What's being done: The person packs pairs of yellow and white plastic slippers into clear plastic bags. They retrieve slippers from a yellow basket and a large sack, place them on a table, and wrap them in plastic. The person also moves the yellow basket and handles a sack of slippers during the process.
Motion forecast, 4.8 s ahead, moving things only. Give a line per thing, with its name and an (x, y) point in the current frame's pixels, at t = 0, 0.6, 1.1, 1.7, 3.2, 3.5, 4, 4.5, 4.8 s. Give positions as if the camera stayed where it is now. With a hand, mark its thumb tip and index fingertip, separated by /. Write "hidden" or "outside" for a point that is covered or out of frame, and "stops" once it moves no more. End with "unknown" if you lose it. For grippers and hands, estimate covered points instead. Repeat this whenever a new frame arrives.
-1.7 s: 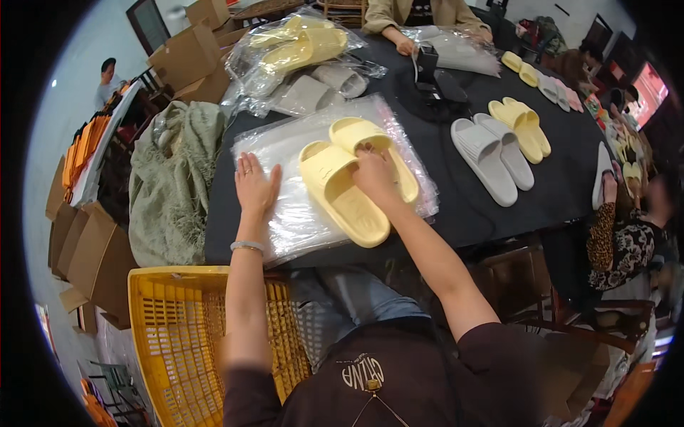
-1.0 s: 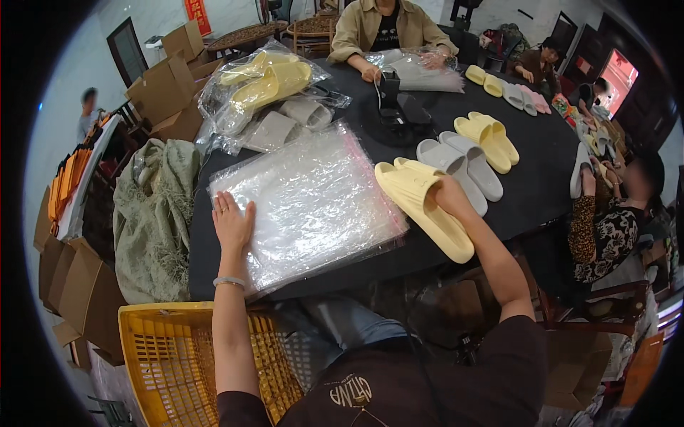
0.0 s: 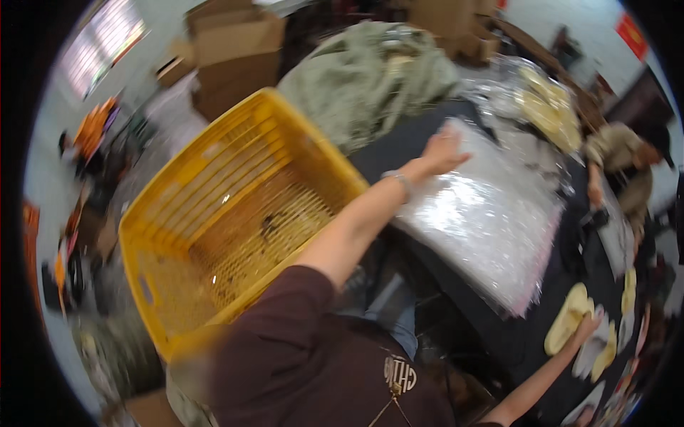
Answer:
yellow plastic basket: (240, 219) (240, 219) (240, 219) (211, 223) (134, 212) (133, 232) stops
left hand: (467, 156)/(455, 131) (468, 167)/(440, 149) (317, 264)/(288, 239) (236, 247)/(215, 249) (192, 249)/(178, 238) (203, 240)/(189, 229) (215, 229)/(204, 214) (307, 120)/(300, 97) (357, 111)/(346, 102)
right hand: (585, 305)/(594, 302) (550, 255)/(557, 255) (541, 262)/(561, 251) (394, 265)/(393, 243) (415, 225)/(411, 207) (422, 228)/(415, 213) (434, 232)/(428, 219) (448, 254)/(444, 241) (467, 269)/(464, 256)

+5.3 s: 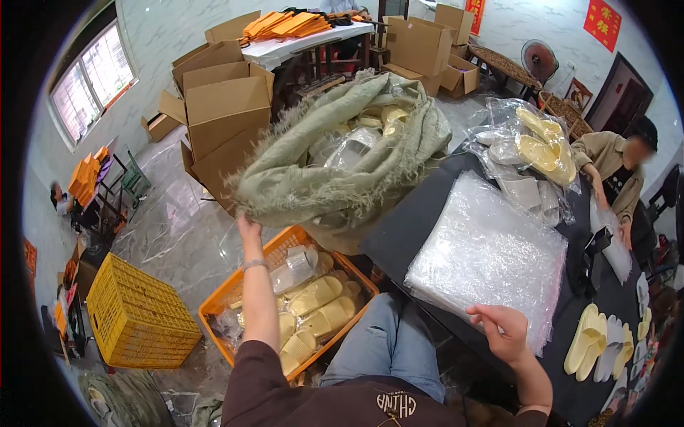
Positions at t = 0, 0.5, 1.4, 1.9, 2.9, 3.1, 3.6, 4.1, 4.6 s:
large green woven sack of slippers: (344, 158) (356, 154) (373, 160) stops
pair of yellow slippers: (545, 146) (545, 146) (545, 146) (545, 146) (540, 182) (527, 208) (505, 265) (503, 273) (493, 269)
clear plastic bag: (537, 143) (537, 143) (537, 143) (537, 143) (531, 202) (520, 235) (502, 266) (492, 277) (489, 271)
left hand: (261, 211)/(260, 206) (326, 200)/(319, 179) (352, 248)/(347, 246) (493, 144)/(484, 152) (554, 296)/(558, 289) (526, 361)/(537, 355) (464, 276)/(453, 250) (446, 271)/(444, 250) (472, 202)/(457, 206)
right hand: (484, 319)/(478, 308) (403, 195)/(387, 180) (429, 182)/(428, 177) (532, 306)/(531, 297) (573, 219)/(568, 208) (576, 232)/(565, 225) (570, 227)/(556, 218) (570, 269)/(565, 284) (557, 260)/(553, 270)

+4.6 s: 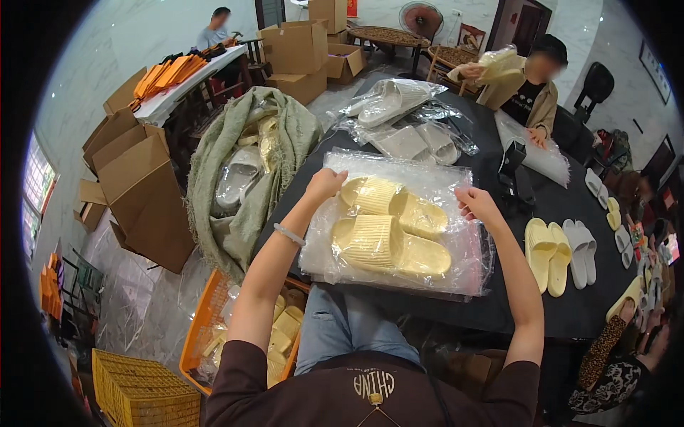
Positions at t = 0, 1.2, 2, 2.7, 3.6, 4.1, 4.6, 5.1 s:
pair of yellow slippers: (390, 226) (384, 223) (377, 221) (374, 212) (540, 193) (337, 204) (403, 216) (448, 222)
clear plastic bag: (398, 230) (397, 228) (393, 225) (387, 221) (403, 224) stops
left hand: (345, 174)/(336, 184) (326, 253)/(321, 259) (313, 260)/(305, 254) (323, 227)/(317, 206) (358, 228)/(342, 203) (341, 197)/(344, 182) (352, 194)/(347, 174) unknown
right hand: (456, 191)/(459, 202) (480, 254)/(475, 256) (394, 240)/(386, 212) (378, 217)/(374, 211) (555, 195)/(553, 183) (335, 192)/(345, 190) (403, 210)/(412, 208) (446, 216)/(457, 213)

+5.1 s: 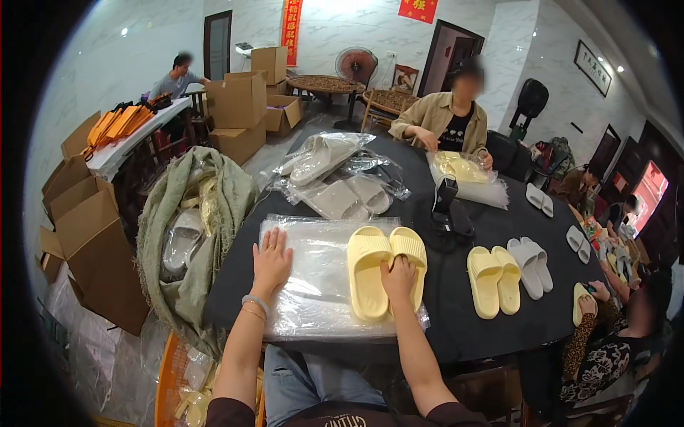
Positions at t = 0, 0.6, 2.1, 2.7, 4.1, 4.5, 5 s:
pair of yellow slippers: (385, 269) (386, 270) (385, 269) (385, 270) (298, 288) (359, 285) (371, 284)
right hand: (384, 262)/(395, 258) (381, 262)/(392, 259) (381, 262)/(394, 257) (382, 261)/(393, 257) (300, 286)/(304, 275) (357, 280)/(365, 272) (370, 269)/(382, 262)

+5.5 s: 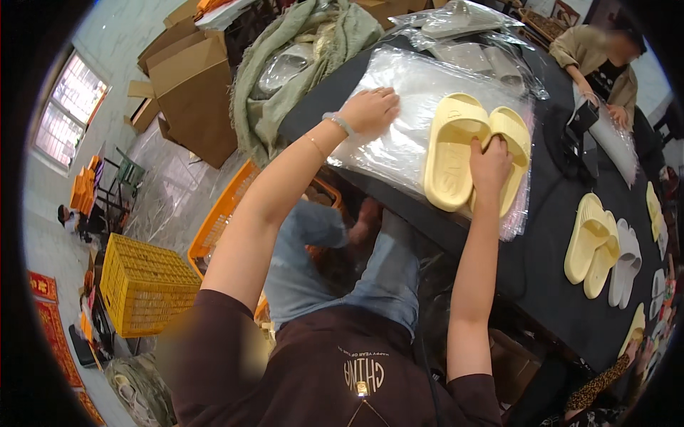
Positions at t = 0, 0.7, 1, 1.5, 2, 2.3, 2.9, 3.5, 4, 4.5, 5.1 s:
left hand: (395, 112)/(395, 101) (395, 118)/(394, 103) (392, 123)/(398, 103) (385, 128)/(395, 107) (383, 107)/(383, 86) (382, 110)/(382, 91) unknown
right hand: (474, 140)/(491, 139) (479, 147)/(494, 143) (484, 168)/(502, 158) (473, 169)/(495, 156) (481, 161)/(500, 155) stops

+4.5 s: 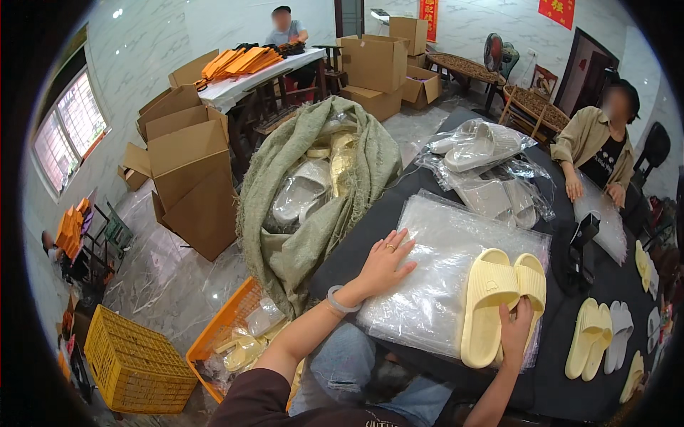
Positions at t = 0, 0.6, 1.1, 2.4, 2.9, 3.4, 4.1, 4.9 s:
pair of yellow slippers: (501, 304) (504, 303) (501, 287) (588, 337) stops
left hand: (412, 265)/(412, 243) (410, 265)/(410, 243) (405, 267)/(407, 241) (407, 267)/(406, 239) (416, 267)/(413, 239) (415, 267)/(413, 239) (416, 266)/(414, 237) (274, 215)/(260, 210)
right hand: (503, 308)/(516, 297) (501, 307)/(515, 297) (491, 299)/(499, 286) (587, 338)/(587, 337) unknown

